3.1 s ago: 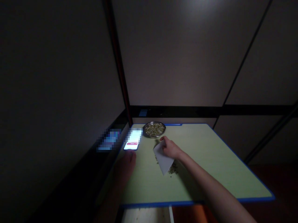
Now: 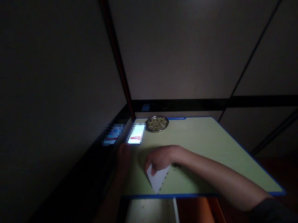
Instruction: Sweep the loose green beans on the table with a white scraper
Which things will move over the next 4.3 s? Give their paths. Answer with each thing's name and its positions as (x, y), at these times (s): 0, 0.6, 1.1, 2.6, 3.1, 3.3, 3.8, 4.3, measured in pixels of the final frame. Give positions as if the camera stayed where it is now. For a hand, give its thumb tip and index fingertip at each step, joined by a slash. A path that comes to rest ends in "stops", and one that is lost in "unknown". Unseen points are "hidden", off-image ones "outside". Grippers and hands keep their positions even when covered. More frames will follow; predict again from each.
white scraper card: (157, 176) (168, 176) (175, 175) (197, 171) (188, 161) (186, 158) (187, 165) (186, 161)
loose green beans: (173, 168) (180, 169) (187, 169) (184, 163) (179, 157) stops
right hand: (154, 177)/(147, 178) (165, 177)/(158, 178) (172, 173)/(166, 176) (200, 165)/(199, 167) (189, 157)/(188, 157) (186, 154)/(186, 156) (185, 161)/(186, 164) (185, 157)/(185, 160)

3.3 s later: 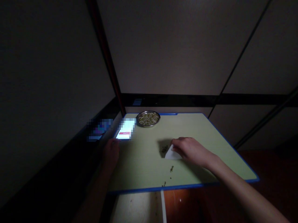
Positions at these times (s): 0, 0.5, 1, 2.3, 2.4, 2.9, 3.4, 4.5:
white scraper card: (174, 152) (175, 159) (173, 156) (173, 169) (176, 169) (179, 160) (187, 155) (175, 166)
loose green beans: (165, 151) (166, 151) (165, 151) (166, 151) (168, 151) (171, 152) (171, 152) (176, 176)
right hand: (174, 148)/(174, 150) (173, 156)/(173, 158) (173, 151)/(173, 154) (180, 181)/(175, 192) (184, 180)/(180, 193) (188, 165)/(178, 171) (191, 152)/(183, 150) (173, 159)/(169, 160)

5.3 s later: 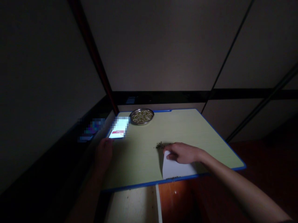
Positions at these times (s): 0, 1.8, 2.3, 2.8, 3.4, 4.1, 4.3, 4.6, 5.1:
white scraper card: (176, 167) (182, 141) (192, 144) (166, 142) (160, 143) (165, 143) (167, 142) (173, 141) (180, 139)
loose green beans: (171, 177) (163, 146) (168, 149) (159, 148) (151, 152) (153, 146) (155, 146) (157, 147) (160, 147)
right hand: (170, 158)/(166, 159) (185, 131)/(181, 127) (194, 133)/(189, 130) (169, 132)/(165, 129) (165, 131)/(161, 128) (167, 131)/(167, 131) (170, 131)/(169, 130) (175, 130)/(175, 130) (183, 127)/(182, 127)

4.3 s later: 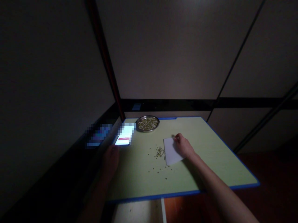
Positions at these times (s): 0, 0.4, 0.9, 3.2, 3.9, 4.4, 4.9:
white scraper card: (173, 151) (179, 150) (186, 148) (196, 148) (197, 151) (194, 150) (196, 153)
loose green beans: (160, 155) (162, 156) (165, 156) stops
right hand: (175, 139)/(175, 139) (181, 139)/(180, 139) (189, 136)/(188, 136) (197, 135)/(197, 136) (190, 135)/(195, 137) (185, 136)/(191, 137) (189, 138)/(194, 139)

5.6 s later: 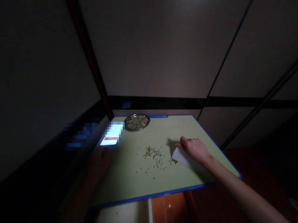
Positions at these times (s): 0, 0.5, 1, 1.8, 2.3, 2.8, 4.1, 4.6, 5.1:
white scraper card: (186, 159) (185, 158) (186, 157) (191, 150) (186, 156) (188, 163) (187, 162) (184, 159) (185, 155)
right hand: (178, 144)/(183, 145) (177, 145)/(183, 144) (178, 143)/(184, 143) (186, 134)/(191, 136) (181, 140)/(186, 142) (183, 146)/(187, 147) (183, 145)/(187, 146) (178, 144)/(182, 145) (179, 142)/(182, 142)

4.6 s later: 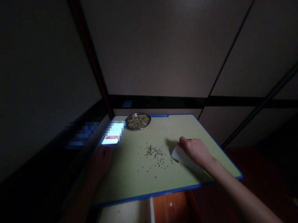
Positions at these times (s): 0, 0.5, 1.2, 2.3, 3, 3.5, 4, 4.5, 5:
white scraper card: (185, 159) (187, 154) (186, 158) (187, 159) (189, 163) (184, 161) (182, 160) (187, 161) (189, 152)
right hand: (179, 144)/(183, 145) (180, 141)/(184, 142) (180, 145)/(184, 146) (181, 146)/(185, 147) (183, 147)/(188, 148) (180, 144)/(183, 146) (176, 144)/(180, 146) (183, 145)/(187, 146) (183, 139)/(188, 140)

